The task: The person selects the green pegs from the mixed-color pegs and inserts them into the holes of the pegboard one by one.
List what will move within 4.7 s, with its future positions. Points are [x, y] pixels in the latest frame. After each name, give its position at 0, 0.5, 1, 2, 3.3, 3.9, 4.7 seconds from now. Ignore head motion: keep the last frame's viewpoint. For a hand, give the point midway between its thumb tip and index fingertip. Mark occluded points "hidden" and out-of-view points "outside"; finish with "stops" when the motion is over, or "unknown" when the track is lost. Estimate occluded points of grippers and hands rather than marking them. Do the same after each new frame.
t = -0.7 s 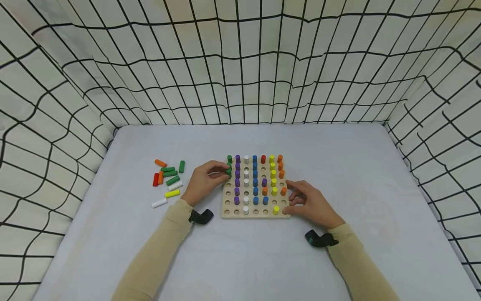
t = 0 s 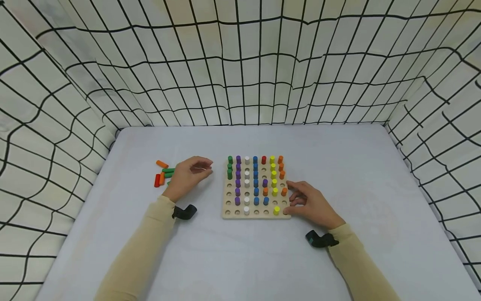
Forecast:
green peg: [183, 168] [183, 168] [183, 168] [188, 167] [209, 169] [220, 174] [228, 179]
left hand: [203, 167] [179, 156] [177, 159] [185, 168] [203, 170] [213, 175] [220, 180]

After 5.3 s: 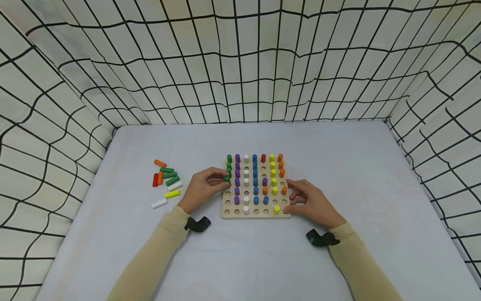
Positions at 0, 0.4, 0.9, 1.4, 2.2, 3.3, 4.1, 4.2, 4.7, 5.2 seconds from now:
green peg: [173, 181] [173, 181] [173, 181] [173, 181] hidden [177, 180] [180, 178] [182, 178] [191, 178] [201, 180]
left hand: [220, 180] [220, 181] [217, 180] [203, 175] [172, 172] [168, 180] [175, 179] [177, 180] [185, 179] [194, 181]

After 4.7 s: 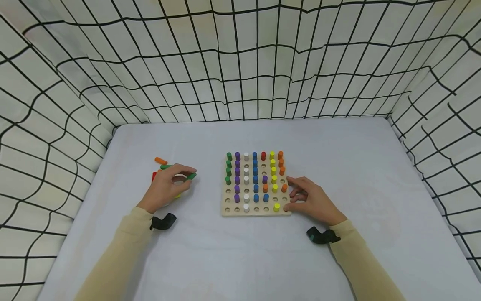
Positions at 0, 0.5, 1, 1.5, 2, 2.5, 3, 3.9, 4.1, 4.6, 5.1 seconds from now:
green peg: [191, 176] [200, 178] [212, 178] [218, 178] [221, 181] [225, 184] [227, 186] stops
left hand: [185, 177] [194, 180] [205, 178] [211, 180] [213, 184] [217, 186] [219, 187] [220, 188] [220, 188] [220, 187] [217, 186]

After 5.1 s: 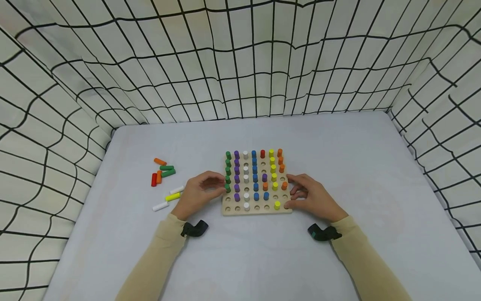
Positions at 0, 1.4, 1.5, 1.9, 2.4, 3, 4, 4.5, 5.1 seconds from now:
green peg: [168, 173] [168, 173] [168, 173] [168, 173] [171, 173] [176, 171] [192, 169] [202, 174] [206, 175]
left hand: [216, 185] [166, 169] [163, 168] [162, 169] [165, 171] [170, 171] [185, 171] [195, 176] [198, 178]

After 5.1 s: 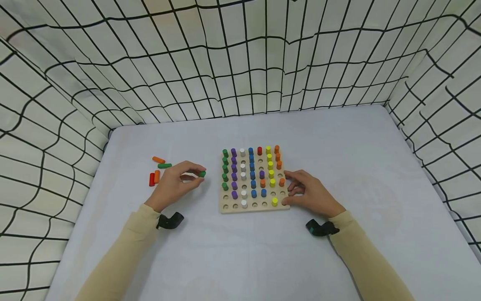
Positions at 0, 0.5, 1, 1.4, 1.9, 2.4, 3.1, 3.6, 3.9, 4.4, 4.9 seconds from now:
green peg: [201, 174] [210, 180] [220, 190] [224, 193] stops
left hand: [195, 176] [203, 182] [213, 192] [218, 195] [220, 197] [220, 196] [218, 195] [219, 195] [218, 195] [214, 195] [189, 179]

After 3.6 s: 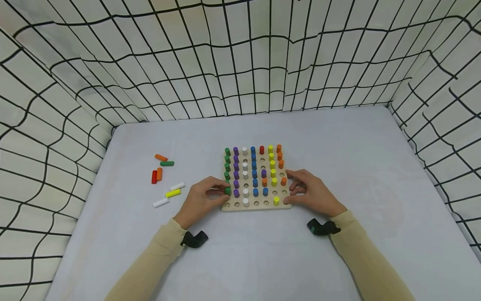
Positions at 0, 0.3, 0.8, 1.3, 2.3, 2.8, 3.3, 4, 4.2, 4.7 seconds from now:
green peg: [167, 164] [167, 164] [167, 164] [167, 164] [167, 164] [170, 162] [172, 161] [182, 163] [186, 164] [195, 170]
left hand: [221, 193] [220, 193] [216, 194] [191, 177] [164, 161] [167, 162] [168, 162] [177, 163] [181, 165] [190, 172]

